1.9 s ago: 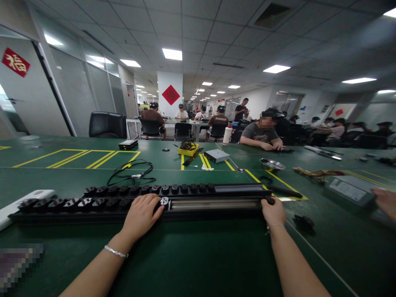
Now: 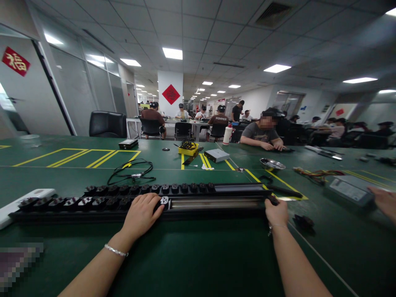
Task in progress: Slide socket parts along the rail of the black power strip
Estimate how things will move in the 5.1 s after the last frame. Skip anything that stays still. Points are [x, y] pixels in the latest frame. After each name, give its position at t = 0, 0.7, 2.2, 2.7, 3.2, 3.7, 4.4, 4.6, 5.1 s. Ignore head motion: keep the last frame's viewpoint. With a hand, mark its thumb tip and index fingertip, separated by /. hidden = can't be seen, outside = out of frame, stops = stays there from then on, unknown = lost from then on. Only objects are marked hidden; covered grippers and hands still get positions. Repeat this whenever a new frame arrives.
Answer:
black socket module: [273, 200] [274, 200] [275, 201] [275, 201] [280, 203] [309, 215] [313, 225] [314, 228] [318, 237]
right hand: [266, 200]/[272, 200] [266, 200]/[272, 201] [267, 200]/[274, 201] [267, 200]/[275, 201] [271, 200]/[279, 202] [299, 210]/[328, 219] [304, 224]/[313, 223] [299, 215]/[311, 212] [212, 205]/[208, 194]

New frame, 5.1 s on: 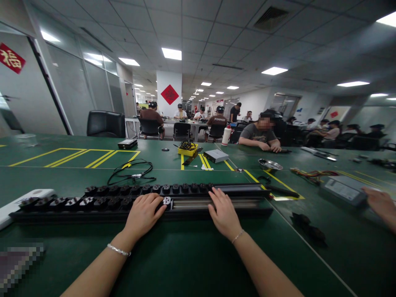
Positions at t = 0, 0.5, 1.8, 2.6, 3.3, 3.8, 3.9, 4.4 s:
black socket module: [166, 200] [166, 200] [169, 202] [173, 202] stops
right hand: [212, 205]/[209, 194] [191, 206]/[187, 195] [170, 205]/[170, 199] [173, 205]/[172, 199] stops

